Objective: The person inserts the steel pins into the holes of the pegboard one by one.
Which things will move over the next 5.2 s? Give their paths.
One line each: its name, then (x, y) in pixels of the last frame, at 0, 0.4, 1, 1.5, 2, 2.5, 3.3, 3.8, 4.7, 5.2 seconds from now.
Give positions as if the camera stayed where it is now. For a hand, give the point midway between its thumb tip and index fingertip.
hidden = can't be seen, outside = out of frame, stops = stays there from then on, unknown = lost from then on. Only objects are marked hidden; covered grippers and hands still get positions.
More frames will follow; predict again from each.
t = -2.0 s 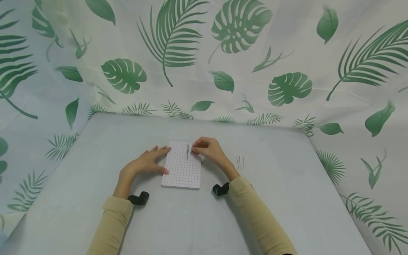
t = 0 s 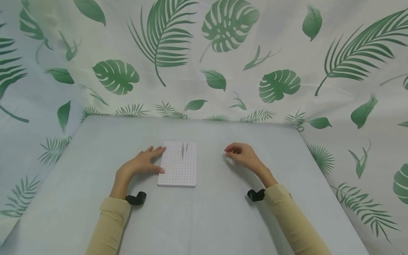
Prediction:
thin steel pin: (232, 158) (232, 158) (232, 158) (232, 158) (232, 155) (229, 155) (213, 153) (204, 153) (192, 151) (189, 151)
right hand: (233, 153) (237, 153) (239, 156) (239, 158) (240, 155) (236, 154) (220, 150) (211, 149) (201, 148) (199, 147)

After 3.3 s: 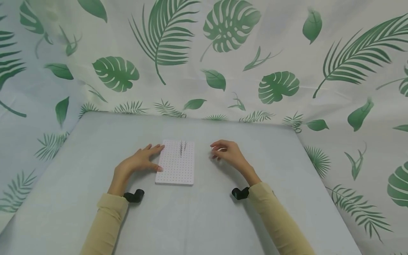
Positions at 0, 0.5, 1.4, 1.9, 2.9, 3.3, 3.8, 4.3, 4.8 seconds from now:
thin steel pin: (212, 152) (203, 152) (190, 150) (188, 150) stops
right hand: (218, 149) (210, 149) (200, 147) (198, 147) (193, 147) (194, 149) (203, 151) (217, 150) (232, 152)

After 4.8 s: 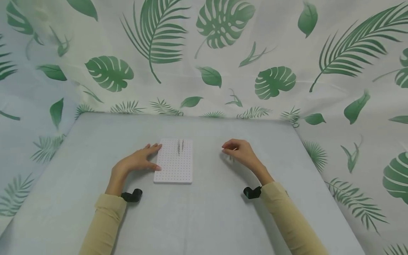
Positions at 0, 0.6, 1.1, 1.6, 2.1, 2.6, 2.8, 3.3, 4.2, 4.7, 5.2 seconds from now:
thin steel pin: (229, 155) (229, 155) (229, 153) (231, 154) (231, 155) (227, 153) (225, 153) (220, 152) (206, 151) (198, 151) (192, 151)
right hand: (230, 149) (237, 154) (237, 154) (238, 154) (239, 153) (234, 151) (233, 150) (227, 148) (214, 147) (207, 146) (201, 145)

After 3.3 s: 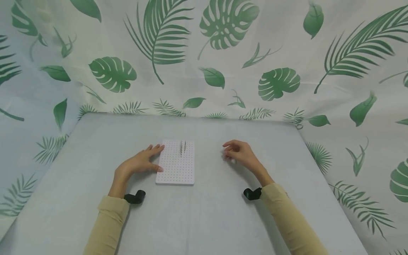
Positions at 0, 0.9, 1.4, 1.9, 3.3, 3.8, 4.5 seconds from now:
thin steel pin: (223, 153) (208, 152) (201, 153) (195, 152) (185, 151) stops
right hand: (230, 150) (216, 148) (210, 147) (203, 147) (193, 150) (193, 151) (207, 150)

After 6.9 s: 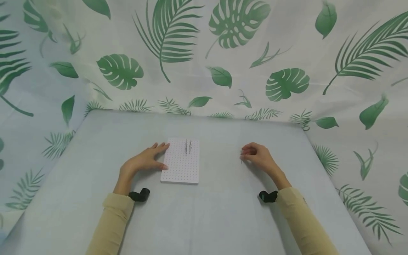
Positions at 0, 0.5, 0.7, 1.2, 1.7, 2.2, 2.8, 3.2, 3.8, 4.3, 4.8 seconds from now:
thin steel pin: (241, 154) (239, 153) (238, 153) (231, 152) (223, 152) (215, 152) (207, 152) (202, 151) (194, 152) (191, 152) hidden
right hand: (249, 154) (247, 151) (246, 150) (239, 149) (231, 149) (225, 149) (218, 147) (212, 147) (204, 148) (202, 149) unknown

